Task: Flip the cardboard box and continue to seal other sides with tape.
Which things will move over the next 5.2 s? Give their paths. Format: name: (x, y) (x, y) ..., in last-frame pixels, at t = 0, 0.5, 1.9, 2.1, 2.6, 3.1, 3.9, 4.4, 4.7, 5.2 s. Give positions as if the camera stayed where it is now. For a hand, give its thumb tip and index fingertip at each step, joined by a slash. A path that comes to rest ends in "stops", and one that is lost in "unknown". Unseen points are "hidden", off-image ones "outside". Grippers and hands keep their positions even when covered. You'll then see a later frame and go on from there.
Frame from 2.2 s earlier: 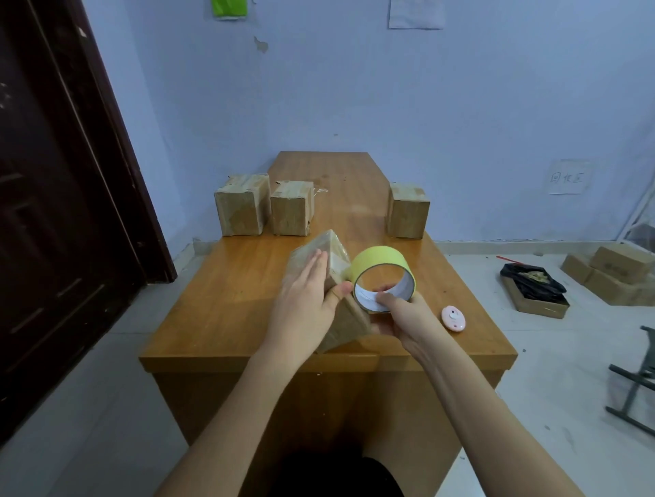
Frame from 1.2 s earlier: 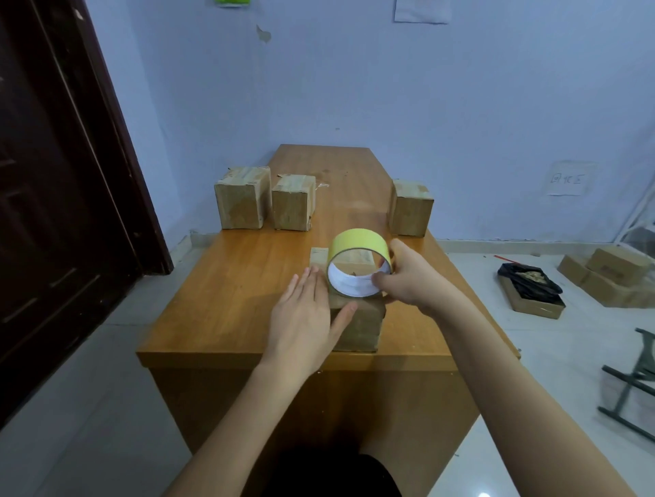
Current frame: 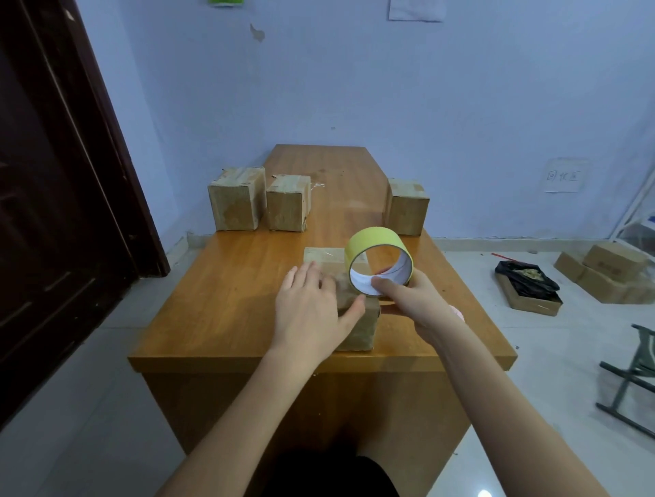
small taped cardboard box: (341, 299) (336, 299) (317, 294) (317, 295) (315, 294) (314, 294) (327, 284) (328, 288) (326, 293) (324, 292)
yellow tape roll: (378, 261) (391, 269) (385, 281) (384, 283) (383, 286) (383, 283) (384, 269) (356, 249) (329, 246) (349, 245)
left hand: (364, 291)/(331, 269) (353, 297)/(335, 252) (348, 297)/(331, 264) (359, 289)/(328, 261) (369, 303)/(353, 250) (371, 315)/(346, 253) (356, 287)/(328, 244) (337, 273)/(322, 232) (322, 279)/(306, 255) (321, 283)/(307, 253)
right hand: (370, 277)/(371, 273) (385, 283)/(387, 274) (372, 297)/(374, 286) (369, 301)/(372, 292) (367, 302)/(371, 298) (369, 300)/(371, 296) (380, 284)/(376, 276) (369, 255)/(363, 252) (337, 257)/(352, 254) (363, 255)/(361, 251)

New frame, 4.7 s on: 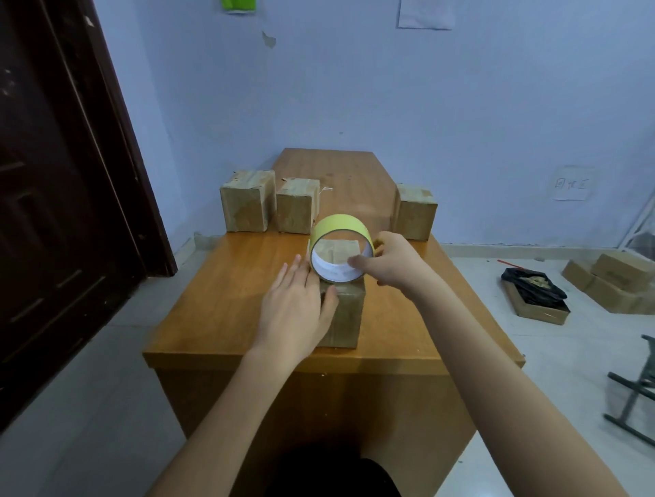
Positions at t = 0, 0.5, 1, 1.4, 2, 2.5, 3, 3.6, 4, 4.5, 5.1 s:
yellow tape roll: (340, 248) (360, 248) (361, 249) (371, 250) (389, 258) (390, 260) (395, 279) (394, 278) (397, 274) (394, 271) (347, 259)
left hand: (334, 280)/(317, 256) (333, 284)/(319, 255) (343, 277)/(331, 249) (350, 283)/(331, 257) (349, 284)/(335, 251) (350, 284)/(334, 255) (364, 284)/(355, 247) (358, 301)/(333, 247) (378, 297)/(370, 245) (371, 290)/(352, 240) (334, 283)/(318, 247)
right hand: (348, 259)/(362, 257) (373, 258)/(371, 254) (364, 255)/(364, 255) (375, 266)/(371, 262) (381, 273)/(379, 265) (374, 277)/(381, 275) (373, 289)/(372, 291) (373, 288)/(376, 291) (377, 282)/(382, 282) (382, 286)/(378, 291) (360, 267)/(365, 268)

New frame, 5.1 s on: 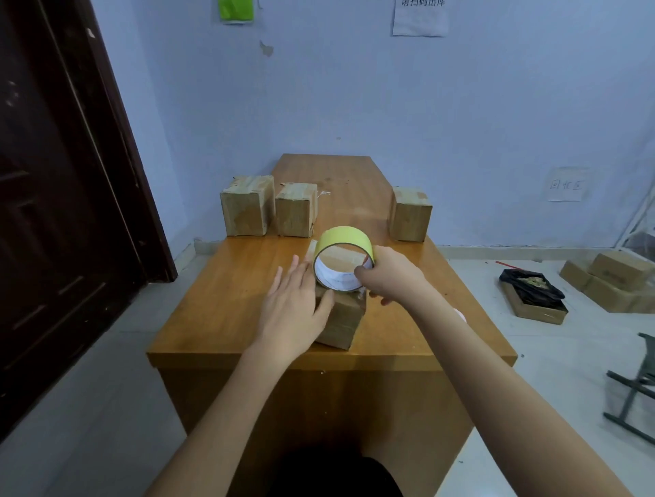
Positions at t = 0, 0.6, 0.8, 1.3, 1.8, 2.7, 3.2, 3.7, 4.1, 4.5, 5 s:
yellow tape roll: (344, 259) (359, 264) (357, 261) (368, 263) (373, 264) (384, 263) (397, 287) (396, 289) (396, 288) (396, 289) (411, 307)
left hand: (332, 282)/(315, 248) (345, 300)/(314, 262) (350, 295)/(315, 259) (355, 303)/(319, 260) (354, 303)/(321, 257) (356, 304)/(322, 259) (356, 303)/(324, 259) (378, 305)/(368, 262) (385, 309)/(370, 263) (382, 304)/(370, 254) (381, 311)/(367, 250)
right hand: (357, 267)/(362, 268) (372, 266)/(374, 261) (363, 271)/(367, 269) (377, 272)/(374, 266) (378, 271)/(374, 270) (371, 275)/(372, 278) (378, 300)/(384, 301) (379, 300)/(380, 302) (384, 284)/(405, 262) (388, 267)/(381, 263) (386, 291)/(392, 272)

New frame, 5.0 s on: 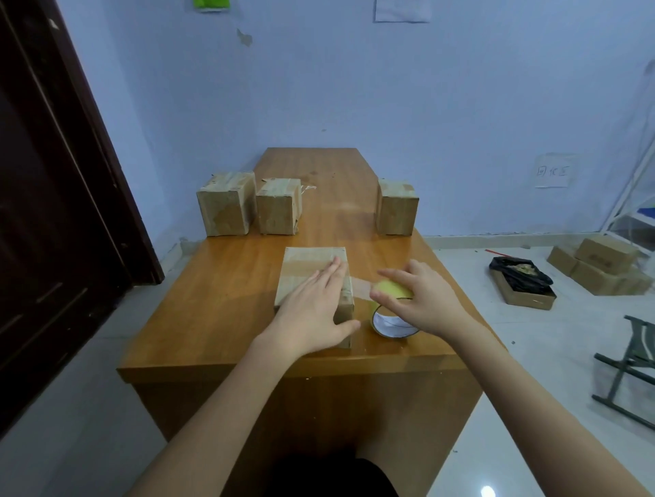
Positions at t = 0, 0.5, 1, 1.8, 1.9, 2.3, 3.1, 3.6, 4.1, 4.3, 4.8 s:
small pink oval cutter: (443, 317) (443, 317) (443, 317) (452, 298) (453, 294) (428, 269) (383, 285) (366, 289) (367, 295) (367, 298) (371, 310)
left hand: (365, 313)/(349, 249) (360, 319)/(354, 257) (360, 321)/(353, 257) (360, 323)/(358, 301) (361, 323)/(360, 305) (357, 318)/(348, 281) (356, 317)/(349, 269) stops
right hand: (370, 291)/(377, 270) (346, 313)/(350, 271) (350, 308)/(351, 259) (450, 298)/(457, 297) (447, 292)/(454, 288) (425, 261)/(416, 265) (381, 276)/(380, 271) (369, 276)/(365, 269) (377, 284)/(367, 279) (376, 287)/(366, 283) (375, 298)/(370, 287)

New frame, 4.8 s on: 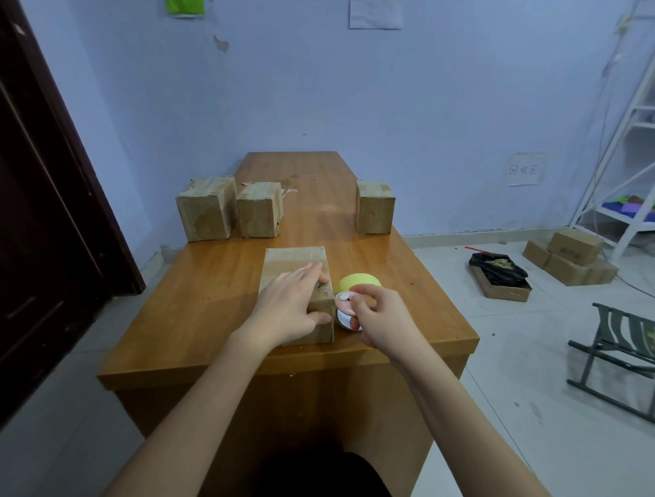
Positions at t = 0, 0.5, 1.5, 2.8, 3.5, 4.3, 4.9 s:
yellow tape roll: (359, 301) (359, 301) (359, 301) (362, 299) (376, 291) (377, 285) (388, 303)
small pink oval cutter: (348, 303) (376, 284) (418, 300) (420, 308) stops
left hand: (334, 313)/(328, 271) (334, 313)/(326, 270) (336, 311)/(328, 267) (340, 313)/(333, 262) (344, 315)/(337, 264) (350, 314)/(347, 275) (355, 309)/(348, 252)
right hand: (353, 292)/(348, 283) (380, 284)/(378, 276) (422, 292)/(426, 306) (326, 281)/(339, 286) (341, 273)/(369, 278) (358, 274)/(367, 264) (357, 302)/(367, 273)

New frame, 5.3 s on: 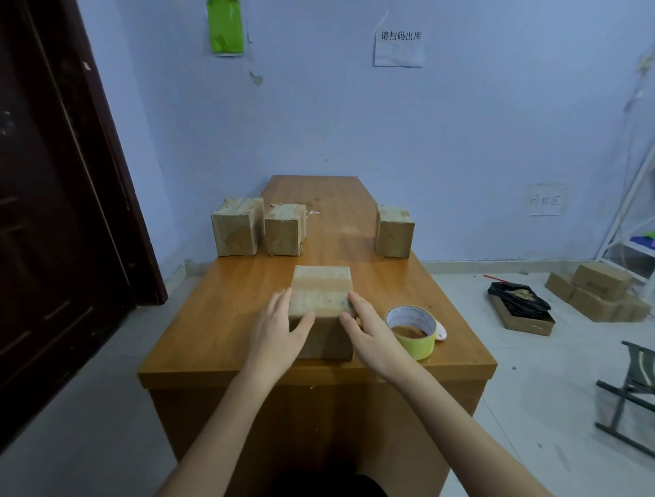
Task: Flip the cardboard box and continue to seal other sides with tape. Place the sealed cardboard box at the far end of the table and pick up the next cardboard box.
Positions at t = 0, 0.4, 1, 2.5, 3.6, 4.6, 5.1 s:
small taped cardboard box: (321, 310) (322, 310) (329, 320) (340, 224) stops
cardboard box with torn tape: (286, 230) (286, 230) (286, 230) (286, 230) (286, 227) (312, 276) (335, 299)
left hand: (313, 309)/(291, 279) (326, 307)/(298, 278) (342, 286)/(326, 250) (339, 210)/(329, 205) (283, 211)/(275, 206) (343, 267)/(296, 240) (323, 293)/(307, 281)
right hand: (339, 309)/(347, 286) (339, 306)/(350, 288) (366, 295)/(356, 295) (346, 210)/(348, 207) (294, 214)/(297, 213) (347, 246)/(337, 239) (338, 329)/(369, 289)

